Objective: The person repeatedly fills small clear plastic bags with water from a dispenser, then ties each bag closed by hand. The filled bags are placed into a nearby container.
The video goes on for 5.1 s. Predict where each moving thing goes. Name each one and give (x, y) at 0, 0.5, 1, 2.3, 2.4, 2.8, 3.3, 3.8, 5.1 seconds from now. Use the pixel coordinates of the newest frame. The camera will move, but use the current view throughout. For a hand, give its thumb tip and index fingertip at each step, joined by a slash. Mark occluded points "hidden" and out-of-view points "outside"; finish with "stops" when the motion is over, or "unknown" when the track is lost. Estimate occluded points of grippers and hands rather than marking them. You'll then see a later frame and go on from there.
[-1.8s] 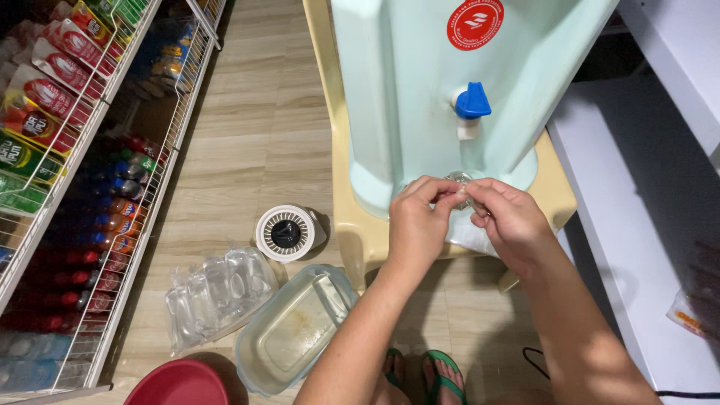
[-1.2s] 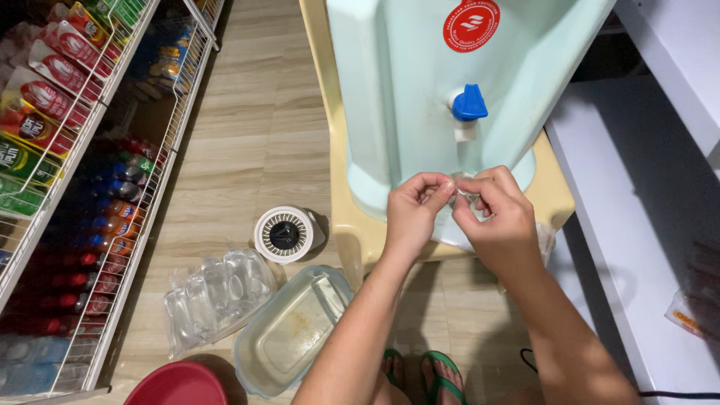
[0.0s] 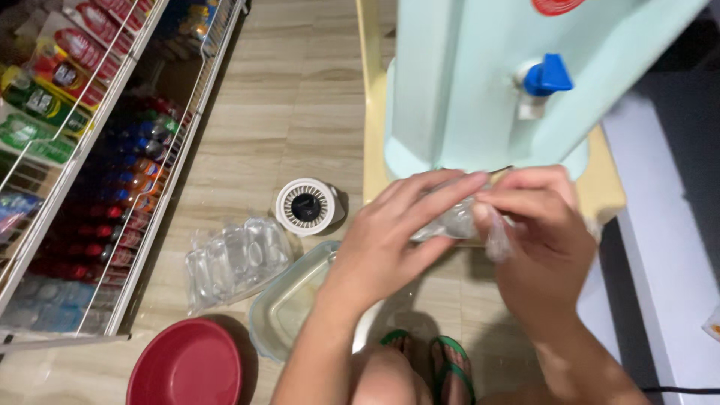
clear plastic water bag: (452, 220) (321, 293) (330, 295) (330, 288) stops
clear plastic water bag: hidden hidden hidden hidden hidden hidden (504, 200) (500, 200) (525, 183)
left hand: (446, 242)/(465, 182) (322, 277)/(302, 255) (328, 281)/(307, 268) (344, 294)/(317, 280) (330, 276)/(308, 262) (382, 202)/(374, 189) (481, 200)/(470, 176) (484, 187)/(491, 180) (506, 198)/(503, 165)
right hand: (474, 211)/(477, 199) (386, 244)/(378, 217) (409, 251)/(402, 230) (432, 236)/(424, 224) (463, 216)/(457, 206) (475, 208)/(481, 200) (504, 182)/(498, 185) (519, 179)/(506, 173) (585, 171)/(570, 170)

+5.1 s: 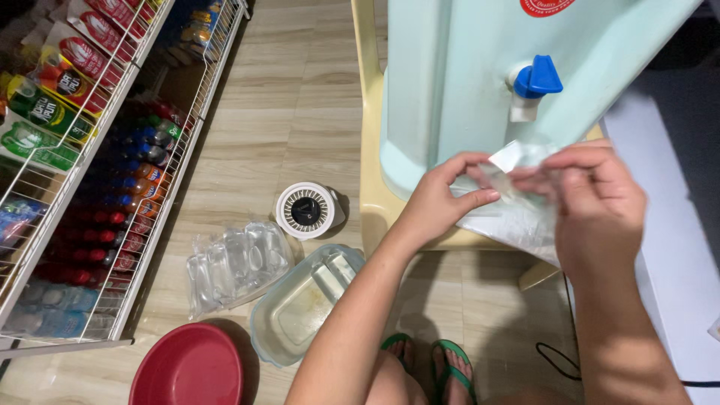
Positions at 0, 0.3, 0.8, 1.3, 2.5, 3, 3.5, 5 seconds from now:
clear plastic water bag: (515, 180) (568, 177) (491, 192) (489, 186) (508, 151) (499, 149) (505, 156) (515, 154)
blue dispenser tap lever: (544, 75) (544, 75) (544, 75) (544, 75) (545, 53) (544, 60) (552, 37) (556, 40)
left hand: (497, 196)/(493, 164) (466, 195)/(465, 189) (444, 173)/(439, 171) (469, 151)/(470, 155) (497, 104)/(497, 103) (526, 91)/(500, 95) (526, 93)/(512, 72) (533, 101)/(525, 72)
right hand: (573, 168)/(557, 167) (695, 170)/(688, 158) (526, 176)/(546, 160) (520, 174)/(507, 166) (535, 60)/(556, 80) (551, 70)/(553, 78) (544, 71)/(547, 35) (552, 96)/(554, 84)

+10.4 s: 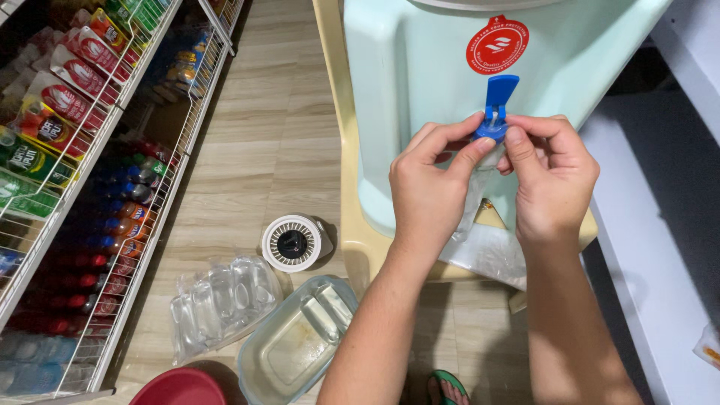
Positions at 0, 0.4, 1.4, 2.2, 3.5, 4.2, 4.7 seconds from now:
clear plastic water bag: (476, 194) (475, 192) (476, 190) (477, 190) (480, 186) (479, 185) (485, 181)
right hand: (509, 130)/(510, 121) (508, 129)/(508, 120) (510, 128)/(510, 120) (512, 128)/(511, 120) (515, 134)/(522, 136) (501, 95)/(504, 81) (505, 93)/(510, 83)

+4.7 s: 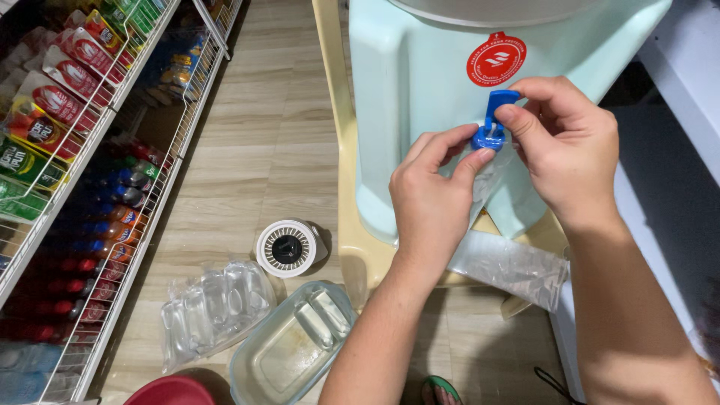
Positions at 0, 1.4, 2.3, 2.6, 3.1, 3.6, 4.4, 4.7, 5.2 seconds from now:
clear plastic water bag: (483, 191) (483, 191) (477, 208) (465, 209) (462, 271) (449, 311) (445, 312) (457, 294) (460, 278)
blue dispenser tap lever: (501, 102) (503, 108) (487, 141) stops
left hand: (488, 152)/(474, 125) (490, 151)/(480, 129) (475, 169)/(468, 154) (465, 170)/(461, 164) (486, 197)/(480, 187) (440, 223)/(490, 270) (472, 229)/(492, 264) (466, 221)/(501, 265) (471, 214)/(474, 240)
right hand: (503, 105)/(508, 96) (502, 111)/(508, 103) (496, 187)/(514, 173) (507, 194)/(520, 179) (489, 246)/(477, 189) (483, 259)/(466, 252) (485, 237)/(478, 231) (482, 239)/(479, 237) (496, 189)/(492, 177)

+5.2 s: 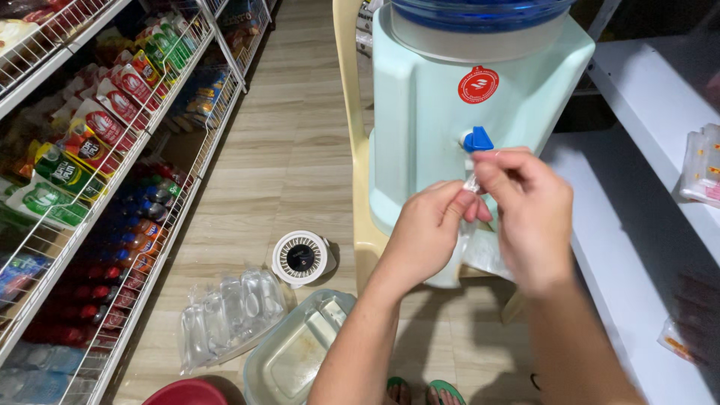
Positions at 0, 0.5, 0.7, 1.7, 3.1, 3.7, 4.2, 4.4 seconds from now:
clear plastic water bag: (459, 245) (395, 223) (393, 225) (407, 203) (414, 265) (422, 253) (412, 246) (410, 245)
left hand: (466, 189)/(469, 212) (362, 159)/(373, 178) (338, 162)/(351, 166) (351, 154)/(361, 158) (467, 221)/(458, 241) (446, 205)/(455, 216) (437, 196)/(434, 215) (435, 194)/(431, 213)
right hand: (486, 176)/(482, 168) (405, 259)/(415, 223) (410, 264)/(417, 221) (442, 229)/(425, 232) (480, 230)/(459, 197) (464, 213)/(446, 212) (453, 197)/(449, 190) (452, 197)/(444, 188)

